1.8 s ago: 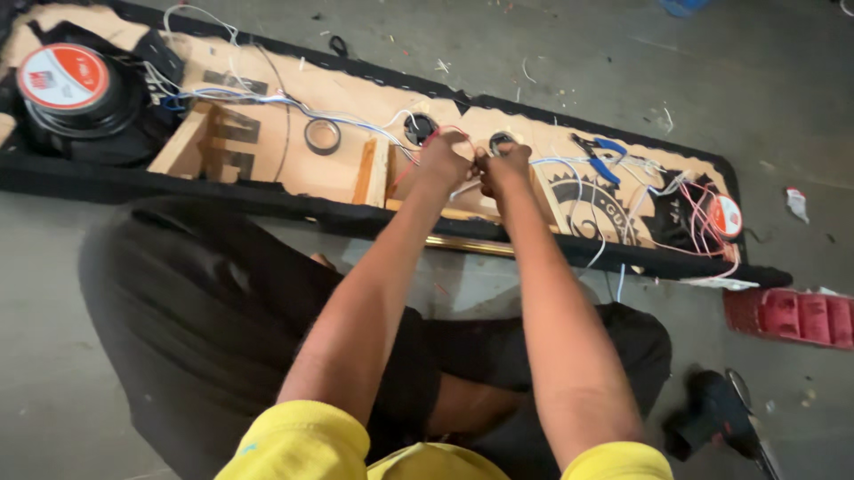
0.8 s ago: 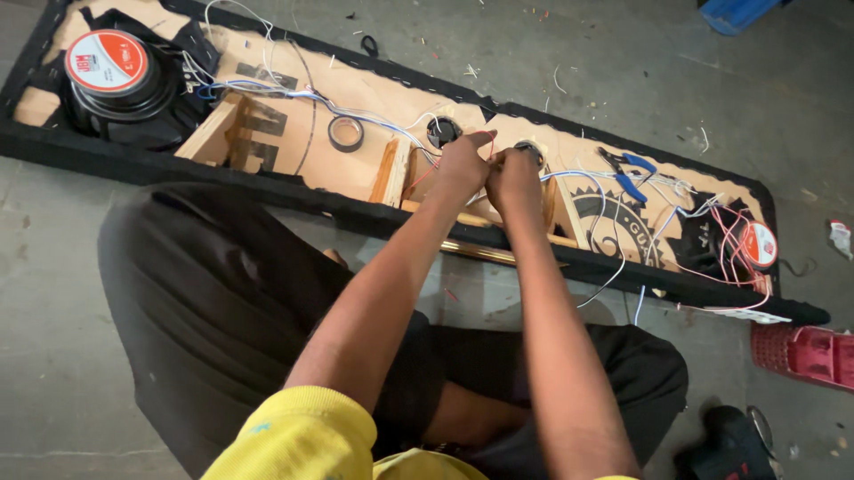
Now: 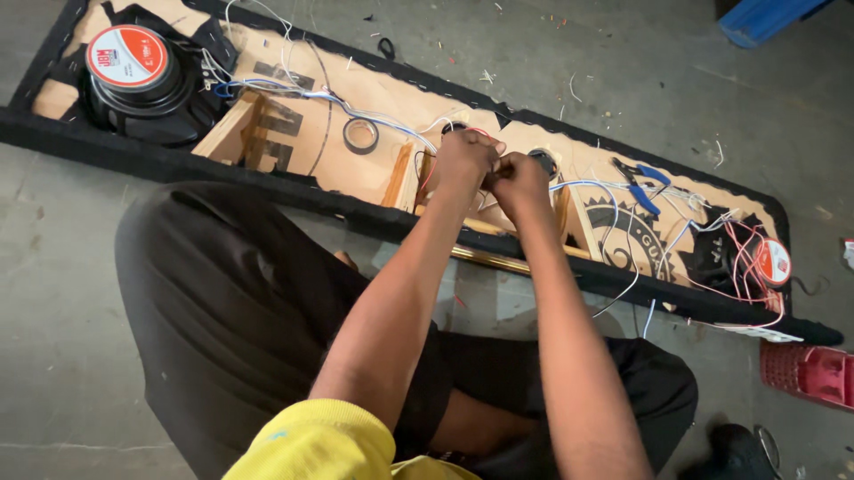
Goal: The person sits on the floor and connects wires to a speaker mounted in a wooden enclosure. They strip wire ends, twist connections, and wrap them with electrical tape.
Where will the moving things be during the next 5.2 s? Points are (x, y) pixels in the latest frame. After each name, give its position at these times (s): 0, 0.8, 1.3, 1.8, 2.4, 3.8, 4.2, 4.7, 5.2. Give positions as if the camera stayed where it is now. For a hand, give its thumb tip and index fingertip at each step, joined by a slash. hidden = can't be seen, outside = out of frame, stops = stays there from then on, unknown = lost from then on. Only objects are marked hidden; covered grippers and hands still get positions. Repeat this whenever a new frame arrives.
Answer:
black electrical tape roll: (360, 135) (360, 135) (360, 135) (360, 135) (360, 135) (360, 135) (360, 135) (439, 185) (538, 248)
red and black wire bunch: (491, 144) (484, 150) (470, 151) (480, 150) (469, 148) (459, 178) (455, 192) stops
left hand: (500, 147)/(492, 151) (483, 147)/(488, 142) (456, 124)/(440, 123) (487, 149)/(448, 119) (449, 128)/(452, 142) (444, 133)/(447, 127) (392, 83)/(391, 77) (345, 96)/(338, 85) (528, 176)/(543, 156)
right hand: (481, 175)/(495, 174) (484, 168)/(492, 175) (496, 155)/(490, 152) (484, 183)/(492, 164) (495, 162)/(493, 160) (473, 206)/(503, 193) (510, 138)/(519, 157) (530, 157)/(536, 179) (576, 226)/(569, 195)

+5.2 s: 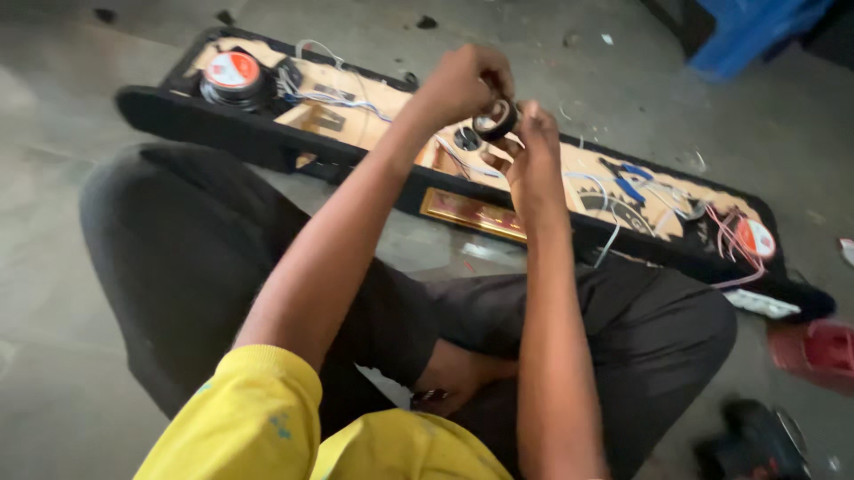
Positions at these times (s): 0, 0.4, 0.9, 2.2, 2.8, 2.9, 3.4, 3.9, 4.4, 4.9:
black electrical tape roll: (495, 119) (534, 131) (506, 132) (668, 84) (596, 139) (561, 149) (558, 101) (493, 82) (454, 136) (430, 169)
white speaker wire: (320, 47) (320, 47) (320, 47) (320, 47) (320, 47) (320, 47) (320, 47) (320, 47) (320, 47) (384, 55)
left hand: (496, 105)/(505, 92) (531, 122)/(529, 114) (506, 150)/(498, 139) (669, 126)/(660, 57) (604, 164)/(623, 100) (573, 164)/(585, 106) (552, 123)/(533, 74) (470, 58)/(475, 9) (444, 88)/(408, 91) (419, 112)/(419, 100)
right hand: (523, 118)/(522, 111) (563, 120)/(547, 119) (541, 124)/(535, 131) (751, 257)/(697, 205) (599, 167)/(580, 178) (581, 175)/(564, 190) (590, 161)/(586, 183) (508, 72)/(487, 97) (406, 114)/(392, 129) (397, 78)/(379, 101)

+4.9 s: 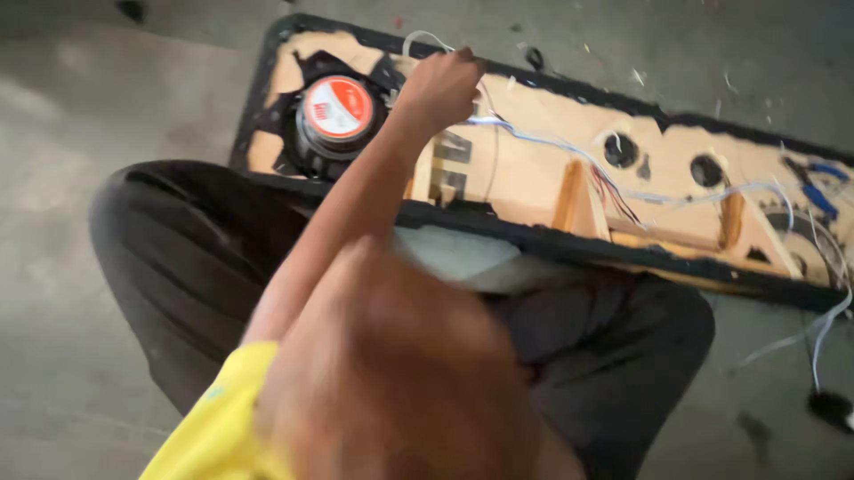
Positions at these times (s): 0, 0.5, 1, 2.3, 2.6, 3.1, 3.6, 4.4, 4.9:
black electrical tape roll: (492, 172) (467, 181) stops
white speaker wire: (424, 35) (425, 25) outside (419, 9) (417, 16) outside outside (405, 0) (410, 7)
strip of black tape: hidden (509, 35) (483, 61) (511, 59) (507, 60) (491, 45) (479, 47) (482, 47) (477, 55)
left hand: (473, 103)/(473, 87) (456, 78)/(446, 78) (453, 69)/(438, 70) (455, 84)/(448, 94) (460, 73)/(460, 73) (453, 65)/(463, 52) (457, 48)/(460, 41) (461, 43)/(465, 41) (453, 69)/(471, 49)
right hand: (470, 161)/(444, 184) (507, 43)/(473, 63) (470, 49)/(479, 70) (484, 79)/(499, 59) (485, 68)/(504, 64) (473, 41)/(484, 13) (473, 56)/(484, 39) (470, 54)/(483, 42) (472, 62)/(476, 48)

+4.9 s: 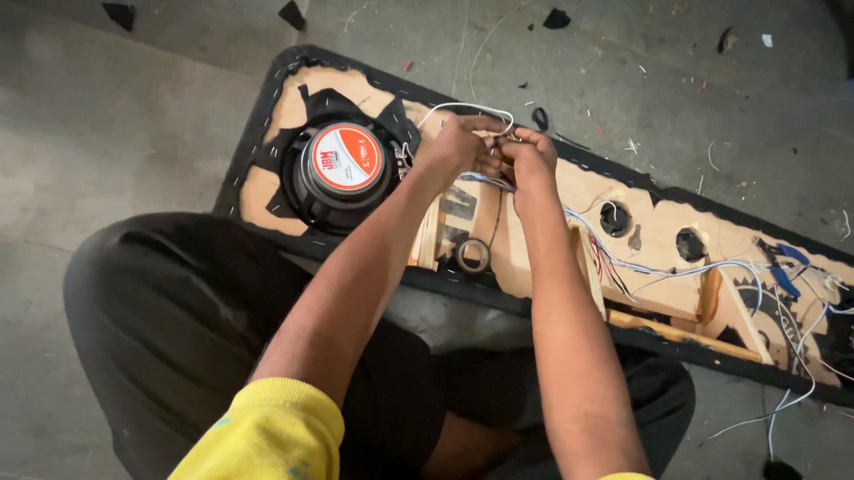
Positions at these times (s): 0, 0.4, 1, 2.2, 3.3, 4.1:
white speaker wire: (472, 105) (473, 100) (468, 94) (459, 86) (464, 87) (490, 89)
strip of black tape: (511, 136) (522, 126) (511, 126) (496, 127) (503, 118) (517, 118)
left hand: (484, 144)/(506, 129) (489, 137)/(509, 126) (504, 133)/(494, 114) (489, 135)/(488, 129) (505, 104)/(488, 88) (494, 108)/(487, 77)
right hand: (505, 142)/(510, 127) (501, 137)/(533, 119) (510, 150)/(526, 128) (493, 128)/(492, 133) (496, 122)/(493, 130) (488, 131)/(517, 113)

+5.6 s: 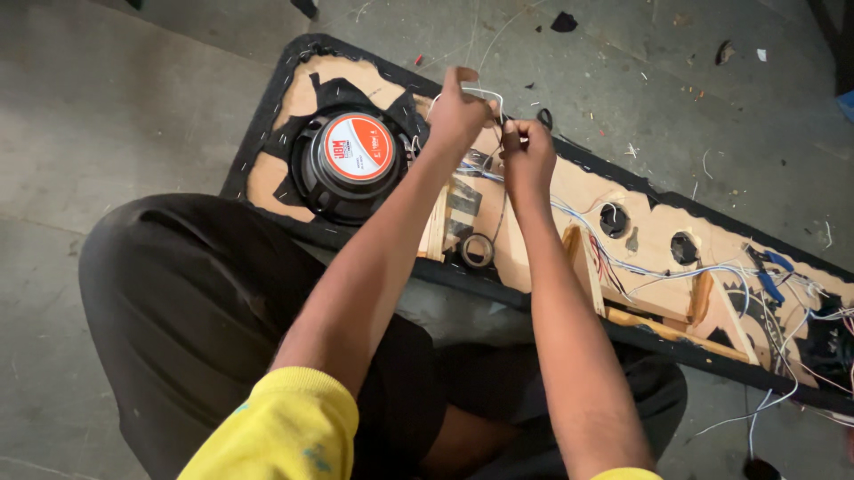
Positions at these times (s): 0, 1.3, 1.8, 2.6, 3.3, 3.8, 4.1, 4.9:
strip of black tape: (506, 123) (509, 128) (504, 129) (517, 120) (513, 127) (514, 132) (517, 128) (525, 129)
left hand: (491, 107)/(471, 82) (510, 112)/(506, 112) (500, 113)/(500, 112) (501, 111)/(497, 114) (508, 138)/(511, 128) (502, 133)/(512, 120) (503, 137)/(513, 111) (507, 135)/(518, 116)
right hand: (507, 123)/(508, 132) (512, 131)/(509, 134) (500, 132)/(502, 134) (501, 132)/(520, 130) (519, 122)/(516, 128) (520, 125)/(515, 137) (525, 127)/(541, 127) (518, 135)/(543, 116)

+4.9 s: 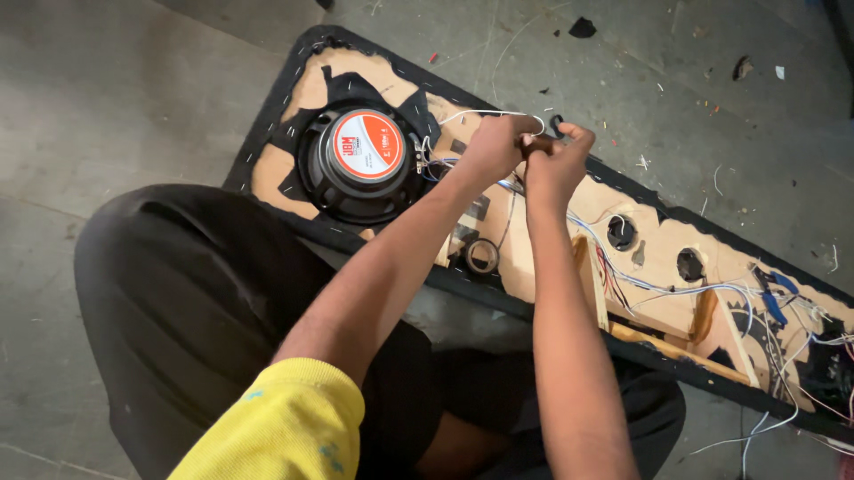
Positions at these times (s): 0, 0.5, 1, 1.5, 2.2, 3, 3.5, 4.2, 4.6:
black electrical tape roll: (482, 256) (482, 256) (482, 256) (482, 256) (482, 256) (482, 256) (466, 259) (503, 159) (513, 180)
white speaker wire: (496, 112) (506, 107) (511, 140) (515, 146) (507, 148) (520, 117) stops
left hand: (522, 143)/(535, 125) (533, 142)/(545, 121) (530, 188)/(544, 156) (543, 193)/(551, 159) (509, 229)/(499, 213) (492, 197)/(489, 193) (471, 261)/(475, 237) (512, 176)/(513, 171) (515, 187)/(514, 173)
right hand: (533, 144)/(561, 128) (539, 150)/(570, 131) (527, 153)/(531, 155) (534, 170)/(537, 173) (535, 181)/(540, 183) (551, 211)/(556, 202) (556, 203)/(558, 204) (523, 208)/(527, 198) (555, 198)/(555, 199)

